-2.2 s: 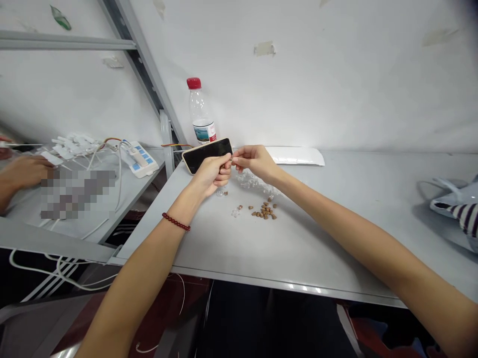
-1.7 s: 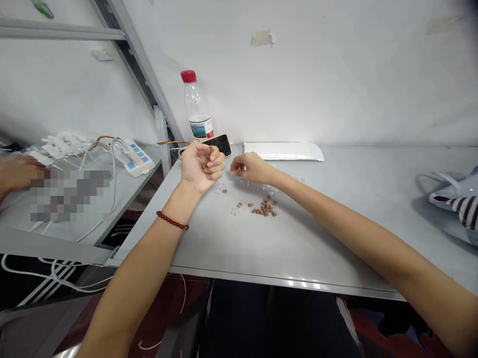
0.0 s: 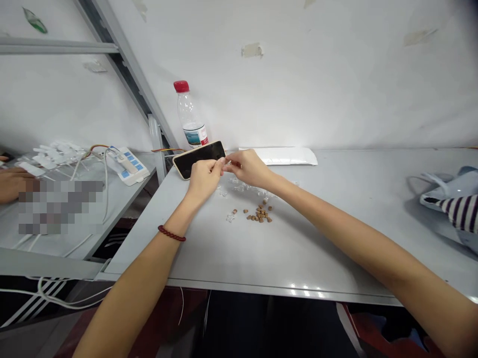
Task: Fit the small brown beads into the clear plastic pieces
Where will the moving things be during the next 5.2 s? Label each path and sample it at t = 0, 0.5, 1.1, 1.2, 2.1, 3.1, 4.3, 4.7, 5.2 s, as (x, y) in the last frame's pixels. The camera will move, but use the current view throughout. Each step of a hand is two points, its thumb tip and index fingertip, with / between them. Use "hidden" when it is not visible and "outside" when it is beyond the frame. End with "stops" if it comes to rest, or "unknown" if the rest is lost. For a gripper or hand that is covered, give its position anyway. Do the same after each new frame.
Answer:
handful of brown beads: (207, 167) (203, 164) (205, 166) (206, 167) (218, 170) (214, 174) (208, 170) hidden hidden
small brown bead: (235, 211) (235, 211) (232, 214) (230, 208) (226, 162) hidden hidden hidden hidden
left hand: (226, 161)/(222, 176) (210, 158)/(207, 160) (213, 159)/(209, 162) (214, 159)/(209, 161) (222, 158)/(224, 164) (225, 165)/(224, 168) (214, 160)/(214, 161) (225, 163)/(223, 173) (265, 199)/(260, 211)
right hand: (226, 165)/(228, 172) (224, 183)/(225, 180) (237, 214)/(233, 217) (235, 206)/(233, 209) (228, 163)/(225, 162) (277, 224)/(264, 228) (236, 175)/(230, 176) (251, 148)/(248, 154) (301, 174)/(295, 178)

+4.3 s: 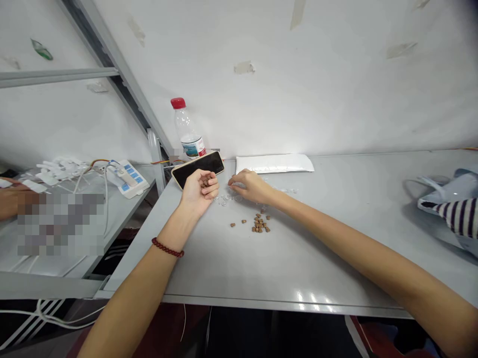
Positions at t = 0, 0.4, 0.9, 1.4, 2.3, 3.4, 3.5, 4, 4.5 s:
pile of brown beads: (260, 225) (260, 225) (260, 225) (260, 225) (272, 221) (288, 212) stops
clear plastic piece: hidden hidden hidden hidden (301, 206) (286, 201) (286, 201) (290, 202) (299, 190)
left hand: (211, 172)/(211, 173) (221, 174)/(220, 184) (262, 209)/(258, 220) (263, 202)/(267, 206) (264, 229)/(270, 227) (287, 196)/(286, 197) (288, 195)/(286, 195) (289, 199)/(294, 203) (278, 202)/(285, 199)
right hand: (233, 185)/(227, 186) (246, 159)/(243, 165) (296, 183)/(291, 186) (297, 188)/(293, 192) (308, 211)/(303, 203) (293, 201)/(282, 191) (291, 203)/(280, 192) (289, 208)/(282, 194) (300, 193)/(293, 188)

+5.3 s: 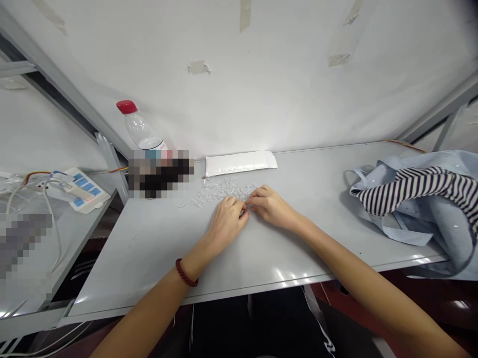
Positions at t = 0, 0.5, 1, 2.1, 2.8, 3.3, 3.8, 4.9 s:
left hand: (245, 212)/(246, 214) (246, 202)/(245, 204) (250, 204)/(247, 202) (240, 210)/(244, 213) (239, 197)/(241, 197) (244, 202)/(243, 203) (245, 204)/(243, 205) (225, 219)/(229, 219)
right hand: (253, 206)/(243, 208) (254, 201)/(250, 205) (256, 202)/(250, 206) (252, 200)/(244, 197) (247, 201)/(246, 204) (250, 201)/(244, 205) (248, 205)/(244, 211) (247, 202)/(240, 202)

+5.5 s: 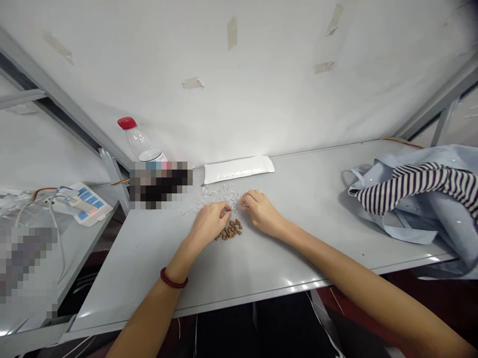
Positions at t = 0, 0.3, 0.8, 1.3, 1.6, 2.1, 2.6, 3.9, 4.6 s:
left hand: (229, 212)/(232, 214) (234, 208)/(232, 210) (237, 204)/(236, 201) (237, 206)/(242, 206) (236, 206)/(241, 207) (234, 205)/(244, 202) (233, 224)/(236, 225) (229, 208)/(229, 208) (231, 204)/(229, 203)
right hand: (247, 206)/(240, 208) (243, 210)/(238, 212) (242, 208)/(238, 209) (242, 209)/(239, 210) (242, 210)/(242, 211) (244, 205)/(238, 201) (251, 201)/(243, 199) (244, 209)/(234, 215) (238, 207)/(230, 206)

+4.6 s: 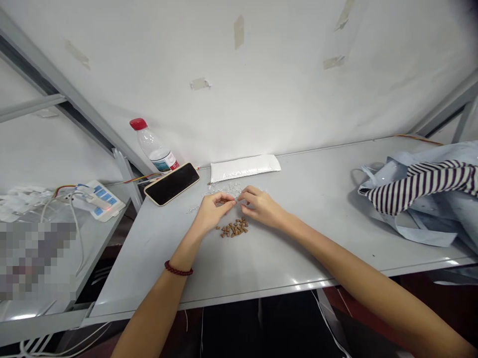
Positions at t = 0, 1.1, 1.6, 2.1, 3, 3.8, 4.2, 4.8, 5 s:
clear plastic piece: (238, 200) (240, 197) (240, 198) (248, 198) hidden hidden hidden hidden hidden
clear plastic piece: hidden hidden hidden hidden hidden (250, 199) (249, 201) (242, 203) (243, 203)
left hand: (237, 202)/(235, 201) (245, 208)/(243, 197) (245, 208)/(244, 199) (233, 199)/(234, 196) (242, 219)/(246, 225) (243, 219)/(248, 221) (242, 222)/(247, 229) (240, 201)/(240, 202) (242, 204)/(244, 203)
right hand: (244, 206)/(236, 204) (242, 200)/(241, 203) (241, 202)/(241, 205) (250, 199)/(250, 200) (265, 190)/(259, 189) (255, 199)/(252, 200) (253, 202)/(249, 203) (242, 209)/(241, 208) (244, 207)/(244, 207)

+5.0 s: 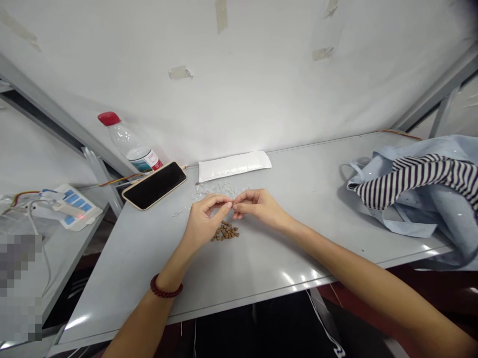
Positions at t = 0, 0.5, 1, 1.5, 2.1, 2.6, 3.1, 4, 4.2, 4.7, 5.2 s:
left hand: (231, 205)/(233, 205) (235, 208)/(237, 204) (235, 208)/(236, 201) (229, 231)/(229, 232) (229, 231)/(226, 230) (234, 230)/(227, 228) (234, 226)/(227, 227) (235, 206)/(231, 207) (230, 200)/(228, 202) (223, 199)/(223, 203) (220, 196)/(220, 198)
right hand: (233, 208)/(234, 208) (233, 208)/(234, 209) (235, 204)/(237, 206) (241, 199)/(239, 200) (257, 187)/(255, 194) (265, 177)/(264, 186) (269, 173)/(267, 182) (255, 194)/(247, 192) (254, 192)/(248, 191) (255, 187)/(254, 187) (255, 172)/(257, 176)

